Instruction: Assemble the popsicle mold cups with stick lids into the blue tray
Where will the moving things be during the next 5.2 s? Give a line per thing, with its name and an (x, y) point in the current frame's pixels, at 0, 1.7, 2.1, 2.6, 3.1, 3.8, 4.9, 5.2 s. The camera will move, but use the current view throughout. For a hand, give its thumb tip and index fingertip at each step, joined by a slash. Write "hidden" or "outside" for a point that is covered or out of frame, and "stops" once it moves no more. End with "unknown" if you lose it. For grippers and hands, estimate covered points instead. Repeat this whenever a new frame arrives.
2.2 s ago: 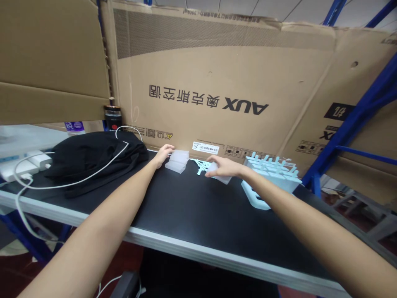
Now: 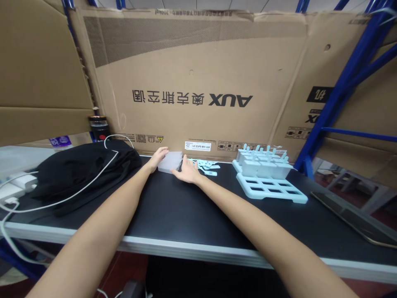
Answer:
translucent popsicle mold cup: (282, 172) (282, 172) (282, 172) (298, 165) (226, 152) (214, 153) (211, 161) (189, 175)
light blue stick lid: (284, 163) (284, 163) (284, 162) (301, 156) (221, 149) (195, 170) hidden hidden

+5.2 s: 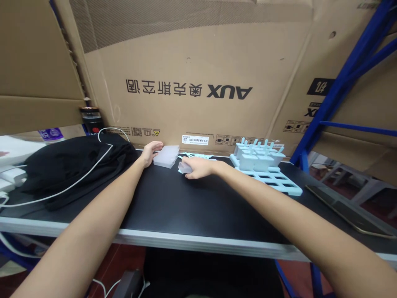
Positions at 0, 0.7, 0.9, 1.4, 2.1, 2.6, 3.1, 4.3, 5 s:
translucent popsicle mold cup: (185, 168) (212, 158) (208, 157) (214, 155) (220, 157) (218, 156) (218, 156) (217, 156) (223, 157)
right hand: (188, 176)/(186, 167) (215, 166)/(213, 155) (213, 166)/(210, 156) (218, 165)/(214, 154) (218, 162)/(219, 150) (217, 160)/(220, 151) (222, 161)/(216, 155) (221, 159)/(218, 156) (261, 131)/(259, 126)

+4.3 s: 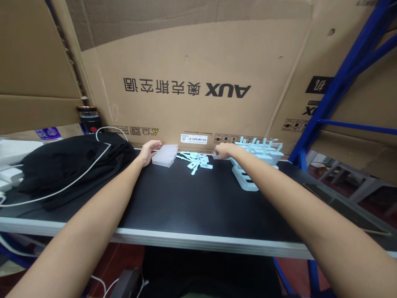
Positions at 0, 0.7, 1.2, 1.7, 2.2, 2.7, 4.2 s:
translucent popsicle mold cup: (263, 163) (263, 163) (264, 162) (266, 161) (247, 146) (213, 145) (217, 157)
light blue stick lid: (263, 154) hidden hidden (267, 153) (246, 135) (209, 144) hidden
right hand: (220, 158)/(217, 155) (259, 129)/(258, 124) unknown

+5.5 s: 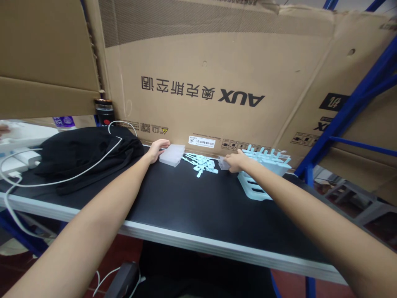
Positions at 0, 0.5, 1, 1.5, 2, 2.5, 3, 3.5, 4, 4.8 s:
translucent popsicle mold cup: (260, 172) (260, 172) (260, 172) (260, 172) (264, 170) (264, 169) (260, 164) (221, 152) (215, 149) (226, 166)
light blue stick lid: (262, 162) (262, 162) (262, 162) (262, 162) (266, 163) (266, 161) (263, 155) (216, 150) hidden hidden
right hand: (232, 169)/(227, 165) (232, 169)/(223, 160) (231, 169)/(220, 164) (257, 158)/(264, 151) (244, 171)/(256, 174) (245, 170)/(259, 171) (253, 164)/(259, 163) (218, 157)/(220, 145) (206, 156)/(216, 147) (231, 181)/(225, 171)

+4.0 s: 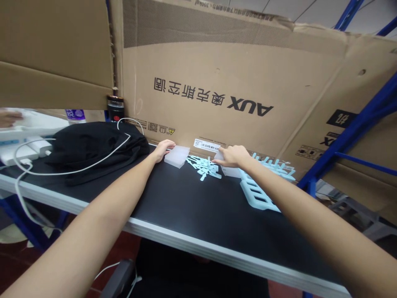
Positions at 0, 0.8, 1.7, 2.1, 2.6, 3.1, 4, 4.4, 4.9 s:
translucent popsicle mold cup: (220, 155) (229, 173) (234, 178) stops
translucent popsicle mold cup: hidden hidden (286, 181) (286, 181) (286, 181) (289, 180) (293, 178) (265, 163) (226, 158)
light blue stick lid: hidden hidden (288, 175) (288, 175) (288, 175) (291, 173) (297, 171) (262, 157) (223, 156)
right hand: (212, 161)/(221, 153) (234, 187)/(228, 177) (243, 181)/(240, 181) (253, 174)/(252, 173) (267, 181)/(271, 184) unknown

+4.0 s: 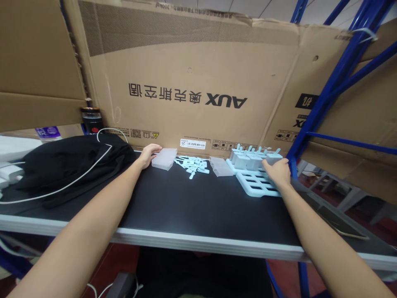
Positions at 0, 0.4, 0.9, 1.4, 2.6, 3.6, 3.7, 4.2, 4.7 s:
translucent popsicle mold cup: (272, 161) (243, 152) (209, 152) (208, 150) (214, 159) (214, 161) (215, 161) (218, 159) (218, 159)
light blue stick lid: (274, 154) (240, 146) (205, 151) hidden hidden hidden hidden hidden hidden
right hand: (263, 160)/(280, 160) (239, 152)/(243, 146) (209, 154)/(207, 149) (208, 155)/(208, 147) (213, 158)/(213, 156) (212, 157)/(212, 152) (212, 156)/(212, 152) (247, 147)/(249, 141) (245, 167)/(254, 167)

